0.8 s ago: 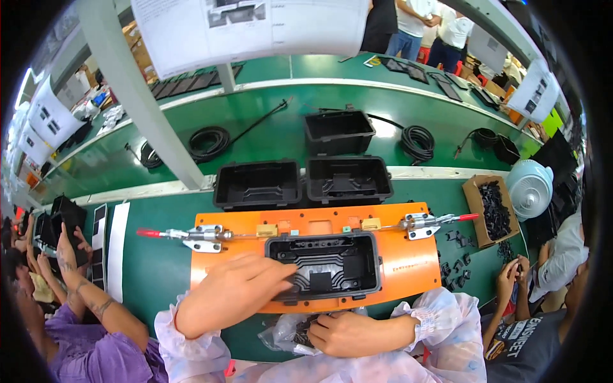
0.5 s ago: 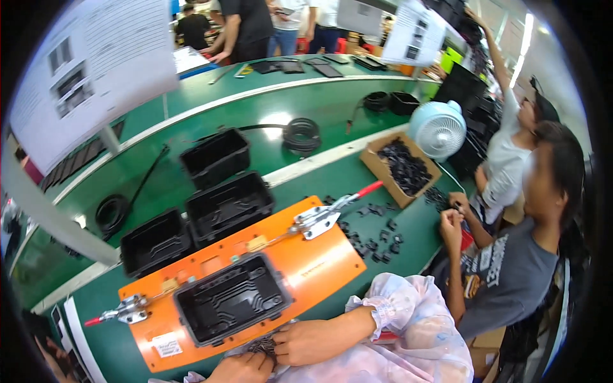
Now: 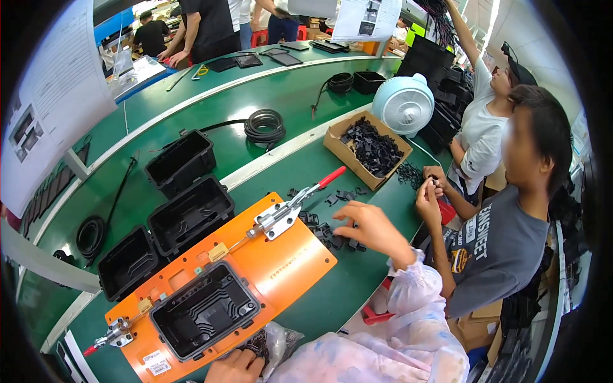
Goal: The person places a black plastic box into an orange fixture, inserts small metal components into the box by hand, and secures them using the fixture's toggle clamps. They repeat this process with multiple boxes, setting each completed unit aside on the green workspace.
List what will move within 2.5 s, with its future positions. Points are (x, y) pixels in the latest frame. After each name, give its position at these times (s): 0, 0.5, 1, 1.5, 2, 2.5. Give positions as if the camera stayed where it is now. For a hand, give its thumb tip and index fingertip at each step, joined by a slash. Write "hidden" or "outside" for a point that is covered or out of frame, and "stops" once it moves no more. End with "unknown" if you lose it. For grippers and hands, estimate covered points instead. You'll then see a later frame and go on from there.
small black plastic latch clip: hidden (317, 217) (317, 191) (344, 197) (263, 189) (207, 211)
small metal pin: hidden hidden hidden (136, 299) (155, 301) hidden
left hand: (254, 374)/(257, 366) (248, 371)/(251, 366) (252, 372)/(256, 365) (134, 303)/(130, 300) (151, 314)/(149, 304) (208, 288)/(203, 277)
right hand: (338, 233)/(337, 220) (323, 222)/(321, 216) (319, 192)/(312, 196) (345, 190)/(347, 193) (270, 189)/(264, 182) (206, 210)/(196, 196)

